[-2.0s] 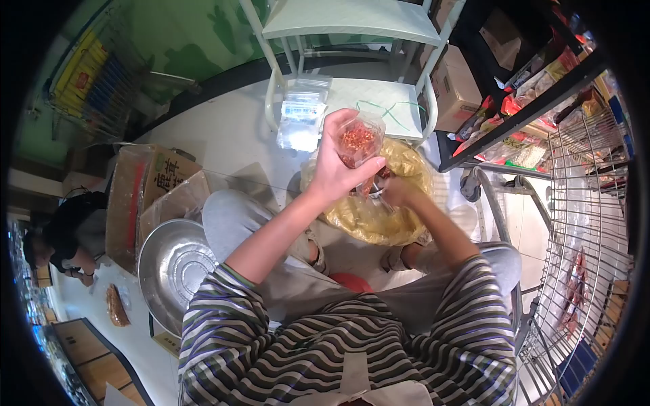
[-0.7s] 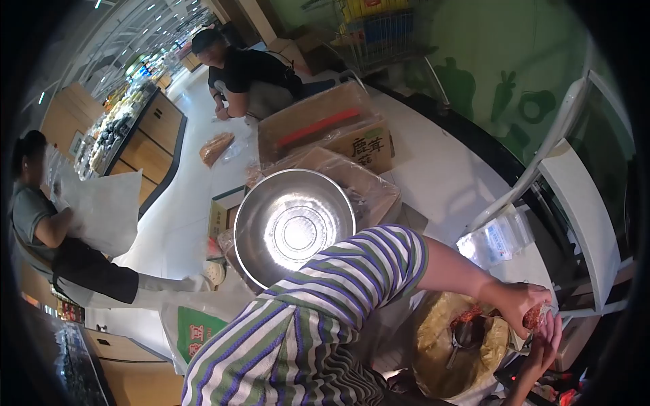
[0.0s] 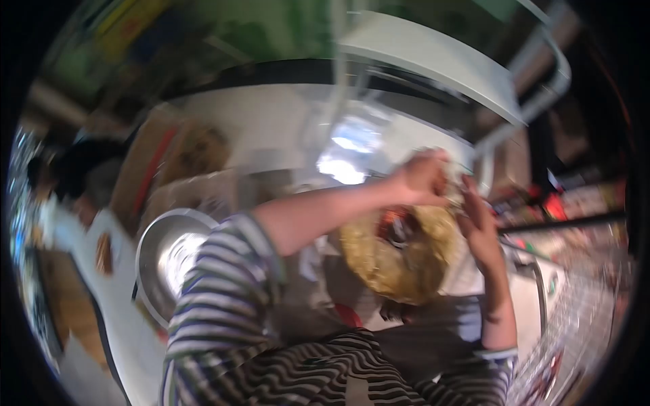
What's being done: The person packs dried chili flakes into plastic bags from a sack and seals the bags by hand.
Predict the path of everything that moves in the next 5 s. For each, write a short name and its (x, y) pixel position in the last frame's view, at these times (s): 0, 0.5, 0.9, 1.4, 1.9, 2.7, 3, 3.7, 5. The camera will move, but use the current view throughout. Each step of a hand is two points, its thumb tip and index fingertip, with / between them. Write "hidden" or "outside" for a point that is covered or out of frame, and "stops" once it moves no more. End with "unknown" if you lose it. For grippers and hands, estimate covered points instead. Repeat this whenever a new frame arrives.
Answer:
clear zip bag of chili flakes: (441, 181) (446, 186) (450, 186) (451, 190) (450, 193) (451, 192) (450, 188) (449, 180) (457, 185)
left hand: (444, 205)/(446, 162) (447, 202)/(451, 162) (451, 206)/(457, 162) (451, 211)/(459, 166) (449, 213)/(458, 170) (452, 216)/(458, 170) (455, 210)/(451, 161) (458, 205)/(447, 153) (466, 218)/(461, 159)
right hand: (459, 218)/(467, 179) (463, 220)/(479, 180) (462, 224)/(480, 178) (462, 221)/(489, 173) (467, 222)/(494, 174) (474, 214)/(504, 175) (460, 228)/(489, 177) (456, 236)/(491, 177) (465, 232)/(484, 181)

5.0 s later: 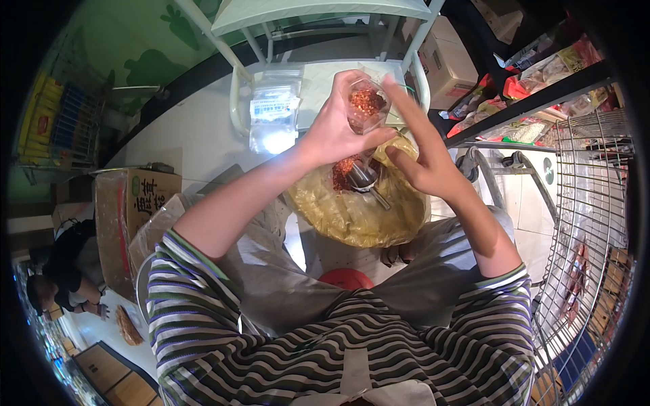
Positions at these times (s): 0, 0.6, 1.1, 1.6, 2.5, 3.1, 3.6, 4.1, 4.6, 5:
clear zip bag of chili flakes: (368, 106) (369, 107) (367, 106) (369, 107) (355, 94) (361, 94) (354, 102) (366, 111) (374, 105) (383, 120)
left hand: (393, 136)/(363, 76) (393, 141)/(369, 80) (391, 140)/(370, 80) (394, 141)/(374, 84) (382, 124)/(348, 74) (381, 126)/(353, 77) (374, 131)/(359, 83) (385, 146)/(375, 87) (398, 128)/(361, 72) (398, 152)/(385, 87)
right hand: (402, 153)/(392, 86) (404, 149)/(393, 87) (408, 143)/(394, 87) (397, 148)/(395, 91) (388, 137)/(397, 83) (402, 146)/(390, 106) (396, 138)/(364, 93) (421, 124)/(415, 75) (409, 138)/(403, 86) (420, 114)/(408, 87)

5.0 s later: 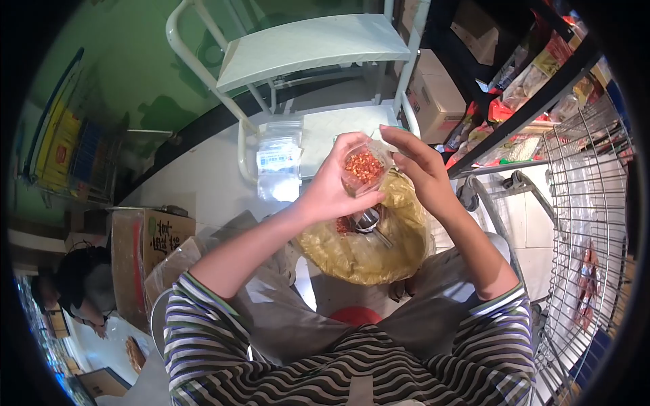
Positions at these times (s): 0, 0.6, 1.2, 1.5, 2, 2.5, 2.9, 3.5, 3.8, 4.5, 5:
clear zip bag of chili flakes: (365, 168) (362, 203) (363, 174) (359, 177) stops
left hand: (380, 196)/(365, 139) (363, 208)/(368, 126) (359, 159)/(349, 132) (358, 158)/(350, 136) (358, 161)/(350, 139) (362, 164)/(352, 141) (352, 159)/(357, 140) (344, 151)/(355, 138) (345, 152)/(357, 139) (348, 153)/(351, 138) (365, 177)/(352, 140)
right hand: (397, 159)/(385, 136) (396, 153)/(384, 156) (397, 140)/(384, 140) (394, 142)/(382, 139) (387, 151)/(380, 145) (388, 150)/(383, 147) (395, 148)/(387, 147) (389, 152)/(382, 150) (390, 152)/(383, 150) (391, 149)/(385, 147) (390, 151)/(383, 154)

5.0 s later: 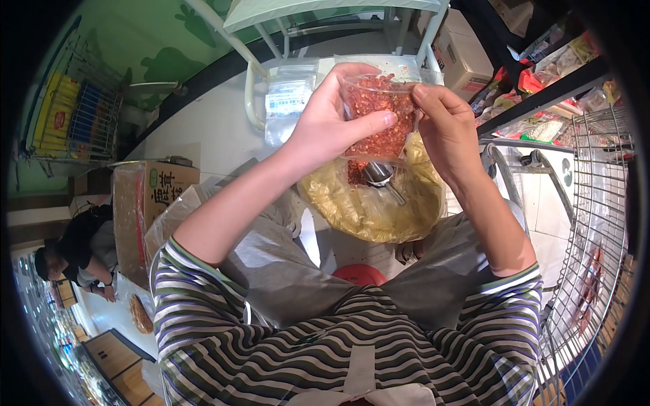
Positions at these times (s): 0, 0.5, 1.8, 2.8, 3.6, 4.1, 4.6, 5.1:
clear zip bag of chili flakes: (379, 117) (377, 112) (373, 125) (385, 184) (393, 206) stops
left hand: (390, 115)/(377, 74) (389, 120)/(373, 78) (368, 99)/(379, 94) (374, 154)/(384, 153) (382, 187)/(383, 185) stops
right hand: (420, 90)/(412, 94) (412, 95)/(403, 92) (418, 101)/(410, 97) (408, 158)/(402, 158) (391, 184)/(394, 179) (389, 186)/(390, 180) (389, 186)/(388, 184) (386, 187)/(385, 186)

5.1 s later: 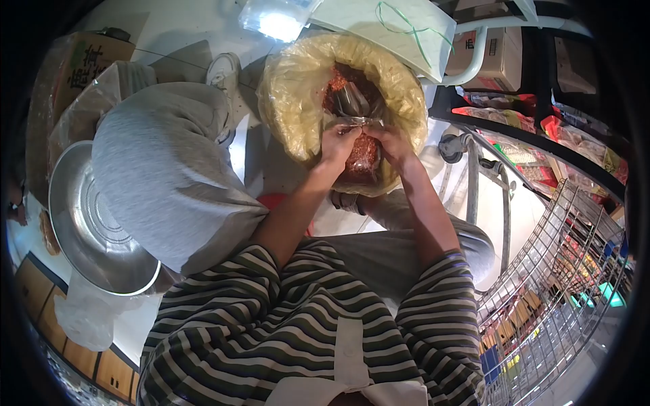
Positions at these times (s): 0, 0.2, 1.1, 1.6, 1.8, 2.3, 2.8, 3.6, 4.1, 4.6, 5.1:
left hand: (359, 129)/(357, 125) (363, 131)/(362, 127) (362, 127)/(351, 118) (359, 121)/(350, 115) (359, 120)/(355, 118) (360, 120)/(359, 121) stops
right hand: (367, 129)/(363, 126) (371, 121)/(370, 118) stops

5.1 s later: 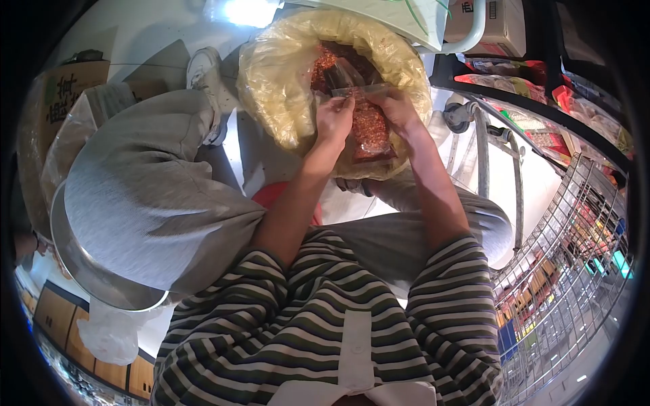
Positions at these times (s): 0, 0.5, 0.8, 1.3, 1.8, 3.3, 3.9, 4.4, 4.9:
clear zip bag of chili flakes: (369, 124) (362, 114) (367, 115) (371, 129) (368, 127) hidden (562, 42) (551, 25) (534, 17)

